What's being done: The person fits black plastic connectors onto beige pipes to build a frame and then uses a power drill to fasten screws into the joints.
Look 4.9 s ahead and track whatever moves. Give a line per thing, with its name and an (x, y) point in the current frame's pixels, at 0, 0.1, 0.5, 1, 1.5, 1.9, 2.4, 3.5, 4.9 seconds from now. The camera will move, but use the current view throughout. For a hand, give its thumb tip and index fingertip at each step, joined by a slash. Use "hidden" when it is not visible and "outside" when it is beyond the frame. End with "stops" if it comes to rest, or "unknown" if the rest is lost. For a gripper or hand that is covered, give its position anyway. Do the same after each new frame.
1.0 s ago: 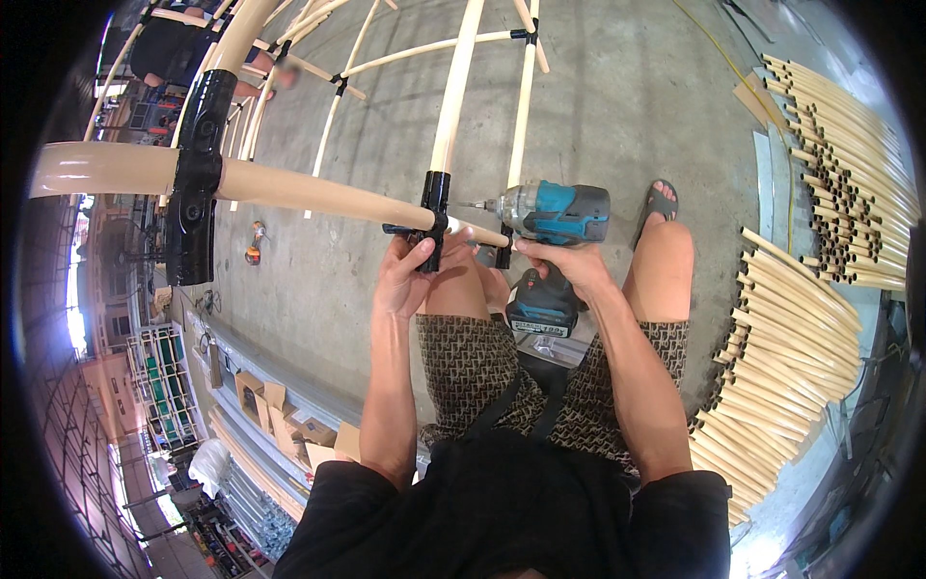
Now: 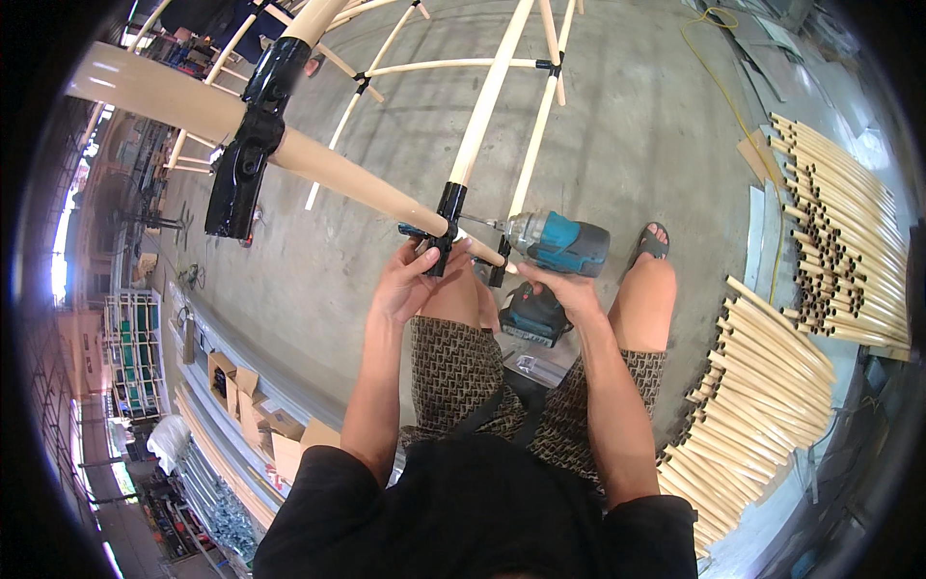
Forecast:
teal and black cordless drill: (557, 258) (557, 254) (560, 251) (562, 252) (566, 252) (565, 253) (566, 253) (566, 256) (595, 93)
left hand: (435, 250)/(446, 231) (435, 250)/(444, 231) (438, 248)/(444, 229) (441, 249)/(446, 229) (408, 237)/(400, 220) (308, 160)/(324, 102) (295, 179)/(340, 101) (285, 161)/(335, 85) (313, 149)/(338, 132)
right hand: (521, 265)/(531, 260) (521, 265)/(532, 259) (523, 262)/(534, 257) (525, 265)/(535, 258) (527, 263)/(534, 254) (527, 265)/(534, 252) (527, 266)/(535, 252) (529, 267)/(537, 258) (519, 153)/(534, 105)

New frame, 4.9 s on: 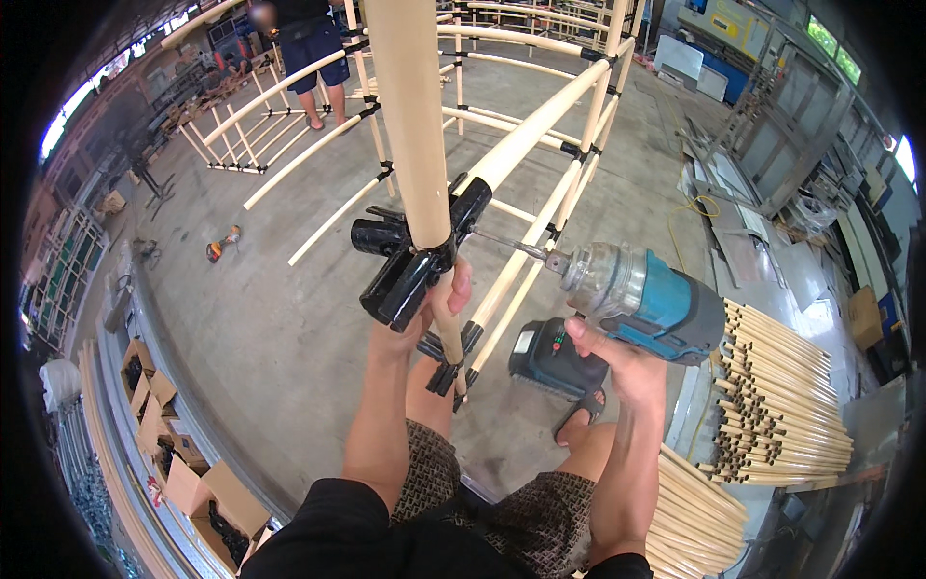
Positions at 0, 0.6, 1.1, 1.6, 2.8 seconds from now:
teal and black cordless drill: (625, 310) (623, 311) (633, 314) (627, 319) (640, 321)
left hand: (438, 275)/(452, 267) (443, 273)/(454, 274) (435, 274)/(460, 263) (435, 272)/(463, 258) (452, 274)/(479, 264)

